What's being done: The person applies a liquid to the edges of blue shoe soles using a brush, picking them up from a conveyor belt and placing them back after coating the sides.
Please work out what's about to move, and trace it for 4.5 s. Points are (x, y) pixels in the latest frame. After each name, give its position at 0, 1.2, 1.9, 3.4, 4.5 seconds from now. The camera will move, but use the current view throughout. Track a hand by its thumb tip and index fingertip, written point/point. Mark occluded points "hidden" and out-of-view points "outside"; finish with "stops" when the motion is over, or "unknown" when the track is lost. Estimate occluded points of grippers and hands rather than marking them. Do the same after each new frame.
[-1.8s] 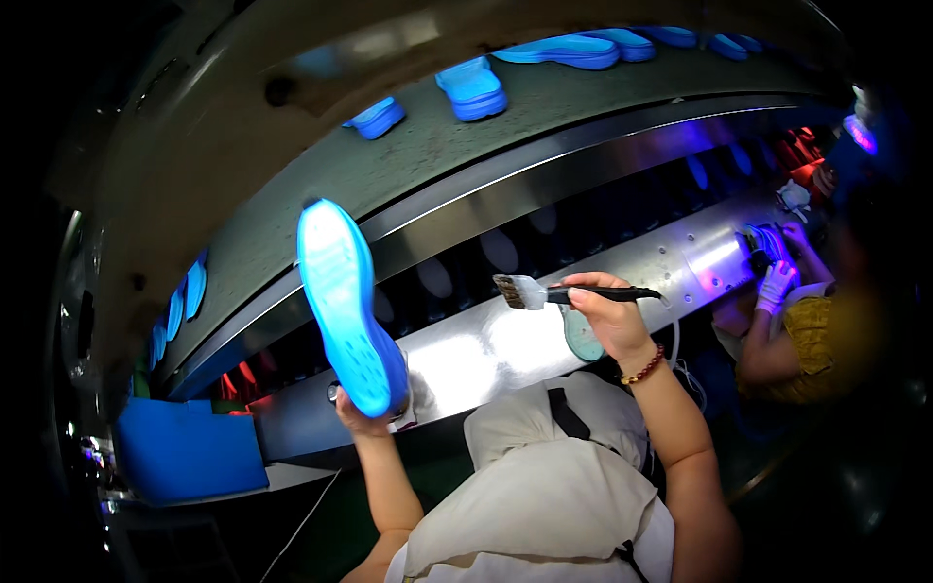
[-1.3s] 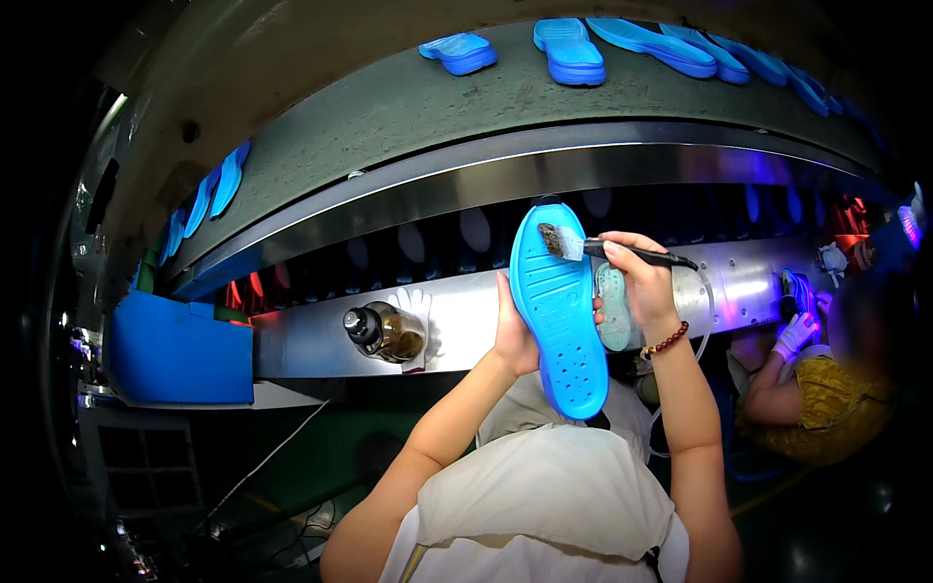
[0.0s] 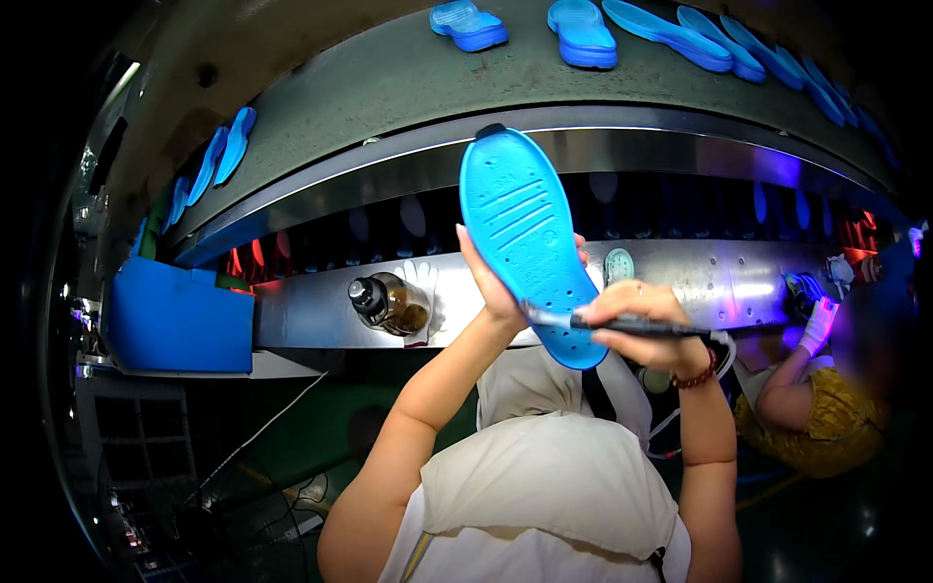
black-handled brush: (605, 322) (611, 352) (636, 340) (617, 282) (606, 298)
blue shoe sole: (531, 245) (584, 215) (591, 295) (547, 271) (546, 199)
left hand: (452, 228)/(558, 211) (505, 252)/(555, 243) (556, 269)/(574, 289) (482, 231)/(557, 219) (485, 236)/(549, 208)
right hand: (599, 337)/(592, 317) (601, 354)/(588, 334) (627, 354)/(616, 339) (609, 289)/(600, 270) (605, 316)/(600, 295)

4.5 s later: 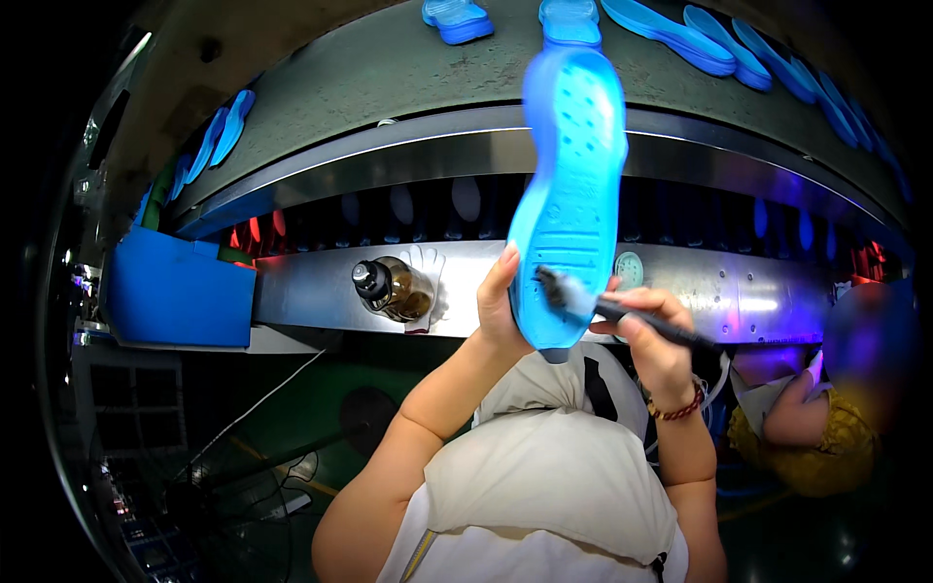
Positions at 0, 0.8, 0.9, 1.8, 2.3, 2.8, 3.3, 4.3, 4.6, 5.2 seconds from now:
black-handled brush: (620, 312) (608, 337) (600, 398) (656, 373) (631, 339) (669, 268) (623, 343) (670, 309) (660, 279) (628, 241)
blue shoe sole: (569, 204) (585, 182) (588, 195) (591, 311) (582, 290) (575, 297) (532, 270) (242, 124) stops
blue shoe sole: (458, 17) (458, 17) (458, 17) (458, 17) (458, 17) (458, 17) (458, 17) (452, 61) (426, 125) (569, 277)
left hand: (502, 239)/(570, 212) (516, 197)/(570, 188) (527, 198)/(587, 196) (570, 274)/(581, 288) (535, 261)/(569, 277) (522, 271)/(569, 281) (459, 263)/(506, 260) (454, 69)/(437, 55) (418, 204)/(431, 178) (501, 253)/(592, 257)
right hand: (617, 330)/(614, 308) (603, 350)/(602, 332) (584, 407)/(572, 394) (646, 377)/(632, 368) (627, 356)/(616, 333) (653, 264)/(654, 252) (650, 318)/(617, 328) (678, 311)/(674, 299) (669, 284)/(663, 269) (633, 242)/(626, 229)

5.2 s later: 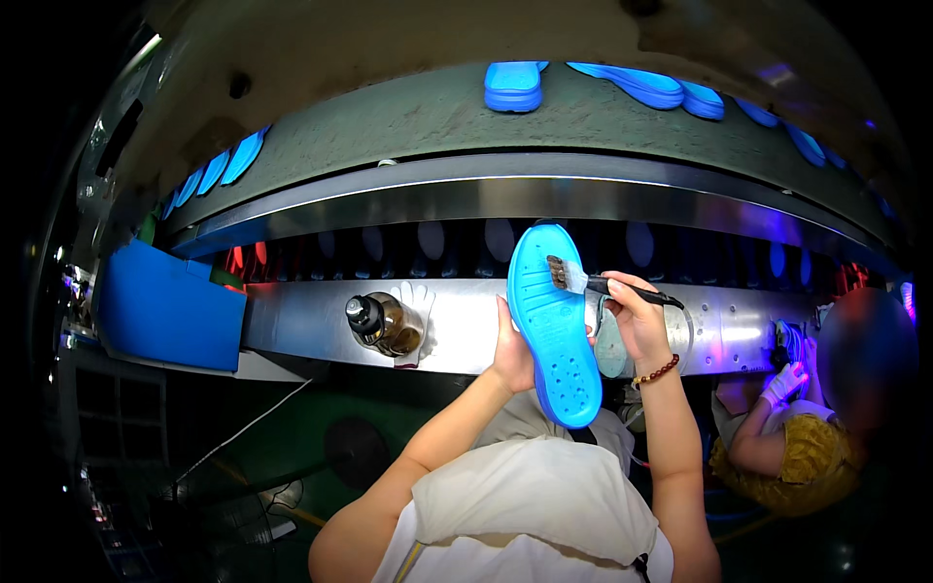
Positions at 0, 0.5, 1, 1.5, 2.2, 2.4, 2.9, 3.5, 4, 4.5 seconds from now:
black-handled brush: (609, 286) (578, 350) (593, 370) (617, 370) (621, 350) (601, 369) (588, 384) (599, 399) (606, 401) (573, 354)
blue shoe sole: (554, 321) (541, 317) (558, 337) (559, 306) (503, 251) (507, 250) (585, 271) (563, 339) (547, 330) (536, 325)
left hand: (491, 296)/(576, 300) (492, 297)/(551, 288) (497, 296)/(567, 296) (482, 283)/(579, 278) (422, 243)/(523, 224) (425, 236)/(527, 223) (515, 281)/(557, 277) (528, 315)/(545, 330) (482, 280)/(507, 302) (482, 266)/(558, 281)
right hand: (614, 286)/(608, 274) (564, 351)/(564, 339) (582, 380)/(574, 365) (609, 381)/(602, 364) (606, 368)/(602, 346) (597, 378)/(590, 359) (581, 399)/(573, 380) (590, 409)/(578, 397) (595, 415)/(589, 398) (569, 359)/(571, 346)

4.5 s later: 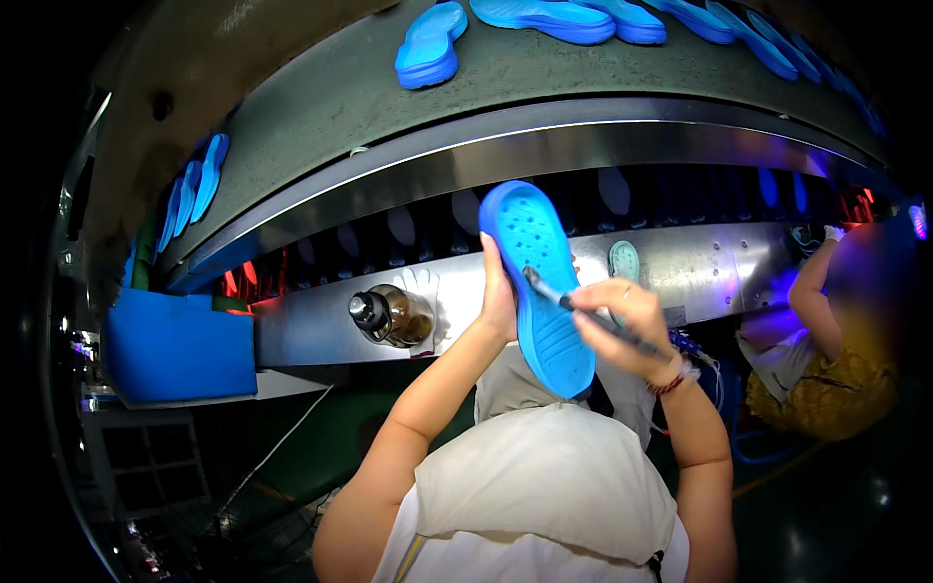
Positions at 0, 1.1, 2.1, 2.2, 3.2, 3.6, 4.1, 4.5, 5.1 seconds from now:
black-handled brush: (586, 312) (577, 334) (611, 290) (613, 287) (611, 323) (603, 330) (600, 340) (644, 327) (659, 299)
blue shoe sole: (541, 287) (472, 220) (472, 186) (482, 175) (536, 175) (556, 167) (617, 230) (607, 275) (591, 261)
left hand: (472, 235)/(558, 236) (384, 194)/(472, 151) (398, 182)/(486, 127) (410, 199)/(500, 140) (473, 203)/(544, 185) (487, 194)/(548, 184) (539, 199)/(578, 217) (579, 237)/(587, 263) (557, 229)/(574, 251)
right hand: (583, 318)/(583, 303) (561, 341)/(549, 319) (602, 302)/(594, 277) (605, 296)/(597, 271) (594, 326)/(590, 305) (594, 336)/(589, 318) (594, 350)/(584, 337) (633, 340)/(617, 333) (651, 315)/(636, 298)

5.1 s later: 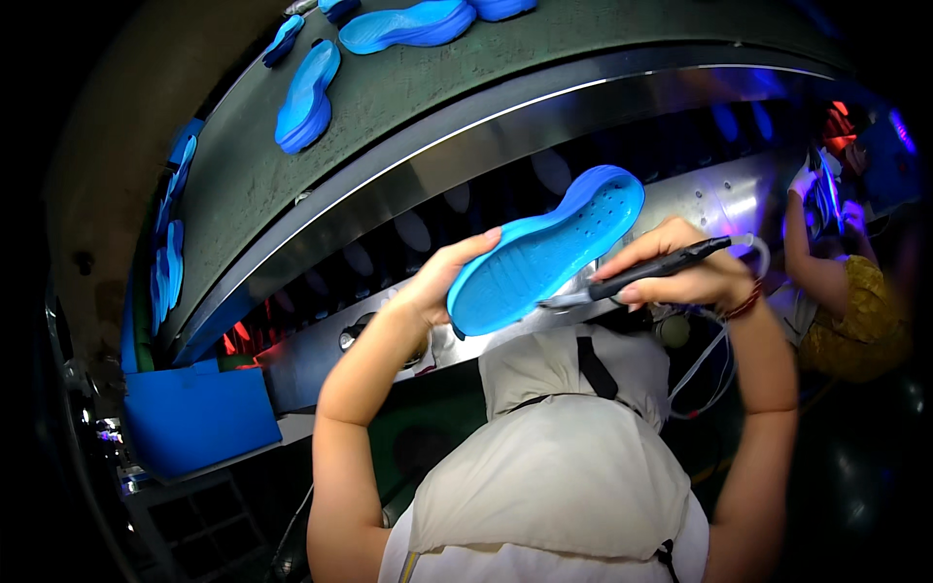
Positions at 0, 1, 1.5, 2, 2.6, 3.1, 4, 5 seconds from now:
black-handled brush: (627, 278) (639, 269) (600, 259) (616, 277) (635, 279) (647, 234) (576, 212) (570, 282)
blue shoe sole: (547, 251) (512, 266) (179, 240) stops
blue shoe sole: (308, 96) (308, 96) (308, 96) (342, 92) outside stops
blue shoe sole: (407, 26) (407, 26) (407, 26) (407, 26) (462, 1) (399, 159) (559, 275) (528, 262)
left hand: (499, 227)/(531, 242) (439, 283)/(485, 269) (194, 282)/(208, 242) (334, 103)/(334, 49) (476, 22)/(452, 18) (377, 276)/(379, 236) (495, 254)/(562, 236) (451, 237)/(546, 223)
right hand: (621, 299)/(601, 282) (656, 256)/(632, 260) (627, 247)/(606, 249) (633, 268)/(616, 266) (640, 273)/(627, 264) (652, 236)/(646, 224) (562, 216)/(558, 206) (565, 294)/(552, 275)

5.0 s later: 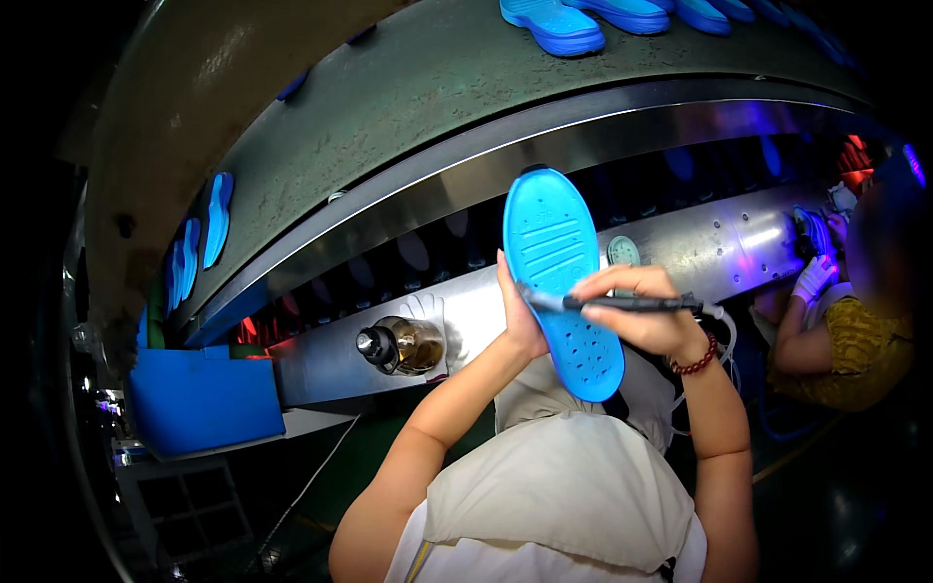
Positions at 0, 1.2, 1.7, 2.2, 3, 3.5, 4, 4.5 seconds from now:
black-handled brush: (601, 303) (631, 327) (634, 335) (645, 351) (631, 312) (622, 373) (597, 365) (620, 317)
blue shoe sole: (561, 281) (479, 220) (583, 209) (591, 293) (539, 280) (524, 292) (483, 265) (491, 215)
left hand: (489, 252)/(578, 246) (396, 227)/(503, 176) (518, 250)/(565, 235) (557, 276)/(583, 269) (470, 241)/(553, 231) (455, 257)/(532, 230) (400, 254)/(486, 206) (406, 204)/(493, 169)
right hand: (596, 314)/(585, 295) (621, 332)/(610, 313) (616, 346)/(604, 329) (636, 358)/(618, 351) (634, 327)/(625, 307) (605, 369)/(597, 359) (596, 370)/(581, 362) (623, 330)/(616, 309)

